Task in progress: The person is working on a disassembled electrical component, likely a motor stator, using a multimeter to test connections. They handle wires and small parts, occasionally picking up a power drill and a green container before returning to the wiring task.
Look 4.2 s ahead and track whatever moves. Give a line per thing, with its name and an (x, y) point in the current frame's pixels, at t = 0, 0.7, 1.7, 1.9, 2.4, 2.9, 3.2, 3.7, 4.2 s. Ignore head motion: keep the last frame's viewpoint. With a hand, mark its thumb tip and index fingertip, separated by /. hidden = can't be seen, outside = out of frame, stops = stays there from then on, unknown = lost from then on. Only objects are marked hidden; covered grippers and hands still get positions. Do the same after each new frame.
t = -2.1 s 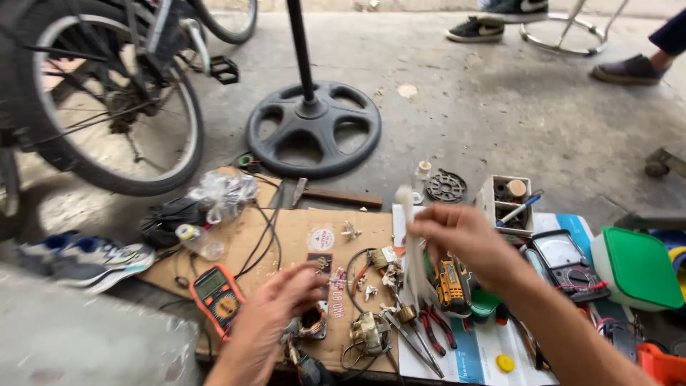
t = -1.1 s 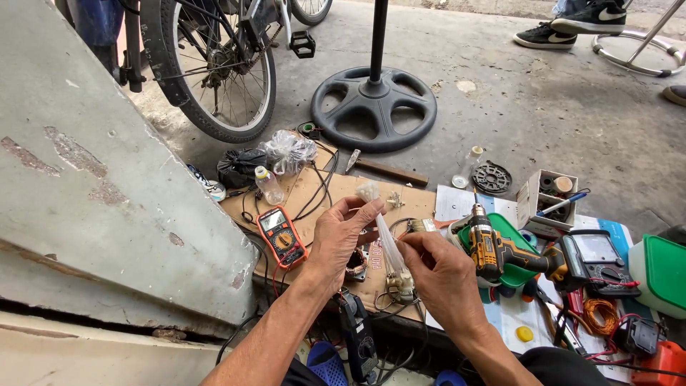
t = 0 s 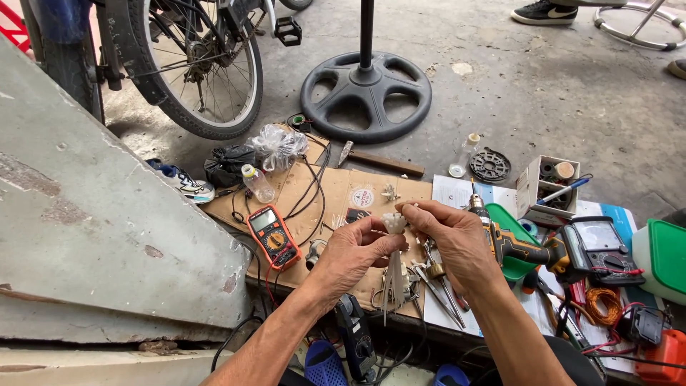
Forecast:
bundle of white zip ties: (394, 263) (312, 194) (312, 204) stops
single white zip tie: hidden (442, 234) (388, 283) (357, 313) (384, 338) (361, 321) (360, 317) (398, 303) (389, 298)
left hand: (406, 236)/(400, 230) (323, 179)/(319, 179) (356, 283)/(367, 298) (366, 311)/(376, 304) (395, 351)/(385, 325) (369, 327)/(371, 323) (370, 324)/(369, 320) (363, 280)/(353, 262) (354, 273)/(348, 267)
right hand: (406, 206)/(400, 203) (459, 204)/(455, 205) (410, 261)/(406, 263) (391, 305)/(385, 304) (413, 327)/(409, 328) (392, 339)/(388, 342) (382, 348)/(376, 349) (402, 333)/(391, 337) (397, 330)/(388, 335)

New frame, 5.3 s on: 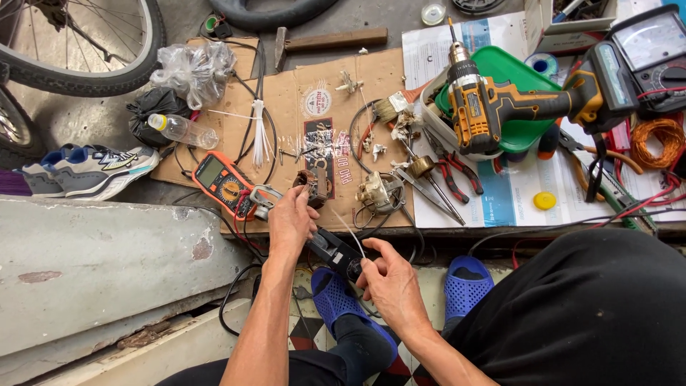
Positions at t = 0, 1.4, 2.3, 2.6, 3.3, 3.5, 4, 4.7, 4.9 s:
single white zip tie: (348, 231) (350, 232) (344, 226) (346, 177) (352, 167) (353, 165) (356, 160) (356, 182) (354, 184)
motor stator with copper windings: (309, 190) (313, 189) (307, 195) (307, 195) (304, 185) (306, 186) (323, 198) stops
gray metal motor end housing: (266, 202) (269, 199) (266, 205) (266, 205) (284, 213) (286, 217) (282, 209) stops
left hand: (305, 193)/(308, 187) (313, 194)/(311, 195) (207, 292)/(206, 261) (130, 287)/(154, 262) (299, 248)/(295, 246) (302, 237)/(302, 239) (305, 221)/(306, 233) (304, 218)/(303, 215) (306, 221)/(306, 225)
right hand: (365, 261)/(360, 242) (368, 268)/(357, 268) (356, 260)/(350, 254) (354, 204)/(348, 198) (325, 171)/(326, 170) (326, 169)/(331, 169) (338, 198)/(343, 197) (341, 203)/(345, 207) (331, 202)/(339, 206)

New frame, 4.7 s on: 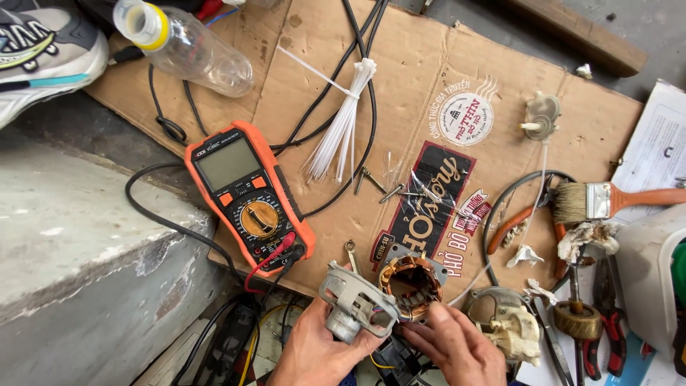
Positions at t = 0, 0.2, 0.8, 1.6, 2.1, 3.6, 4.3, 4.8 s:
single white zip tie: (469, 286) (469, 292) (472, 288) (484, 275) (486, 280) (476, 280) (478, 283) (467, 291)
motor stator with copper windings: (411, 285) (410, 284) (410, 292) (420, 331) (435, 340) (418, 331) (420, 321) (414, 293)
gray metal motor end housing: (357, 305) (355, 302) (354, 315) outside outside outside outside (365, 322)
left hand: (382, 326)/(360, 284) (379, 324)/(364, 308) (380, 334)/(355, 290) outside/(364, 325) outside/(380, 334) (349, 359)/(366, 310) outside/(358, 308) (380, 349)/(352, 286)
right hand: (438, 313)/(431, 306) (423, 304)/(424, 302) (425, 312)/(432, 306) (439, 355)/(436, 310) (451, 361)/(444, 340) (430, 356)/(426, 312) (438, 352)/(426, 304) (434, 321)/(430, 320)

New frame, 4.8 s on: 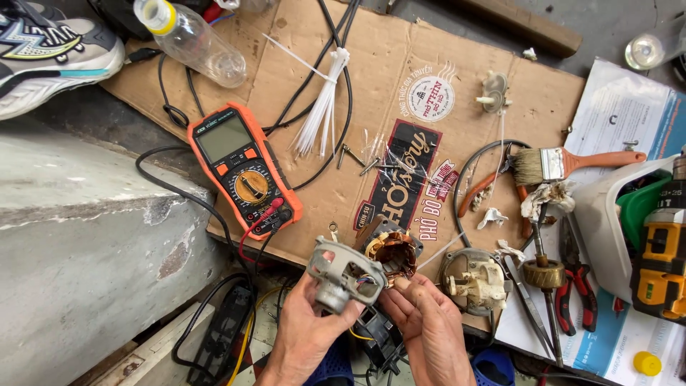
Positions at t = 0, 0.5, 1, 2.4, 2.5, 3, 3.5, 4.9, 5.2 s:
single white zip tie: (439, 252) (446, 257) (462, 335) (484, 384) (484, 382) outside outside outside outside
motor stator with copper windings: (390, 254) (389, 248) (396, 273) (398, 259) (400, 263) (408, 279) (382, 267) (381, 274) (387, 280)
gray metal motor end housing: (344, 277) (337, 254) (340, 270) (334, 247) (335, 253) (326, 268) (299, 258) hidden hidden
left hand: (360, 304)/(336, 255) (357, 286)/(359, 261) (344, 337)/(298, 265) (391, 273)/(378, 269) (397, 276)/(386, 269) (393, 281)/(391, 281) (373, 266)/(366, 255) (377, 275)/(360, 251) (382, 280)/(370, 264)
right hand: (411, 281)/(408, 282) (395, 270)/(400, 265) (423, 366)/(417, 342) outside outside outside outside outside outside

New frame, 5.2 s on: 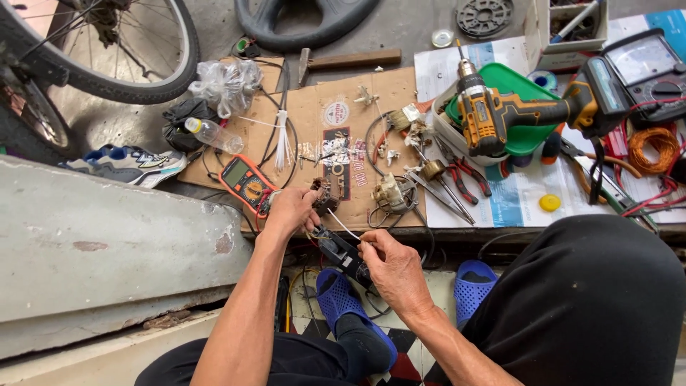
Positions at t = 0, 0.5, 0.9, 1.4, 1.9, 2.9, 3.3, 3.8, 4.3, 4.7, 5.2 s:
single white zip tie: (343, 225) (340, 226) (342, 228) (345, 201) (340, 195) (336, 192) (336, 194) (342, 193) (334, 195) (321, 179) (331, 178)
gray metal motor end housing: hidden hidden hidden hidden (278, 200) (279, 200) (279, 200) (280, 200) (290, 210) stops
left hand: (319, 194)/(320, 198) (307, 200)/(314, 194) (298, 197)/(303, 187) (312, 199)/(314, 193) (322, 202)/(315, 194) (321, 199)/(318, 196) (322, 199)/(319, 197) (320, 199)/(318, 196) (288, 178)/(292, 175) (295, 213)/(306, 222) (296, 211)/(320, 204)
right hand: (363, 246)/(359, 240) (362, 246)/(356, 240) (364, 246)/(358, 239) (363, 201)/(365, 207) (359, 194)/(359, 203) (351, 191)/(353, 199) (351, 191)/(354, 199) (358, 190)/(360, 199) (350, 200)/(345, 199) (350, 196)/(347, 193) (347, 236)/(347, 217)

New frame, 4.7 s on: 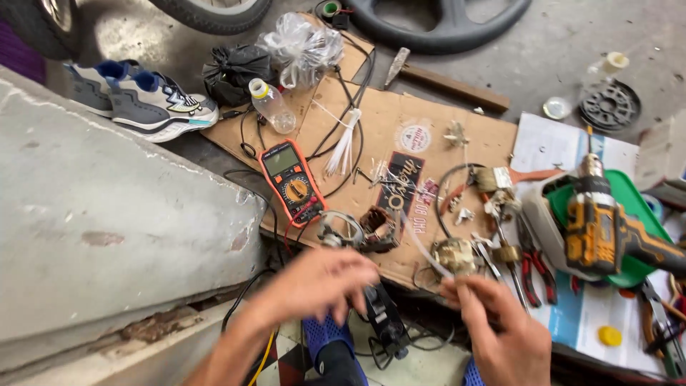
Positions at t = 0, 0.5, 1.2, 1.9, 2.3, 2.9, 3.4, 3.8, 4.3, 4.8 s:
single white zip tie: (423, 249) (419, 238) (415, 227) (408, 258) (399, 250) (397, 250) (380, 235) (380, 231) (377, 231) (395, 259)
left hand: (376, 277)/(379, 286) (365, 263)/(390, 259) (383, 258)/(370, 223) (379, 248)/(375, 230) (377, 246)/(374, 230) (377, 248)/(374, 231) (378, 249)/(371, 234) (383, 253)/(377, 241) (364, 221)/(363, 198) (378, 222)/(376, 224)
right hand: (461, 291)/(454, 282) (403, 303)/(403, 275) (422, 243)/(420, 247) (425, 273)/(428, 282) (413, 264)/(414, 273) (411, 261)/(409, 268) (392, 247)/(390, 254) (394, 261)/(394, 257) (396, 254)/(398, 259) (406, 276)/(406, 275)

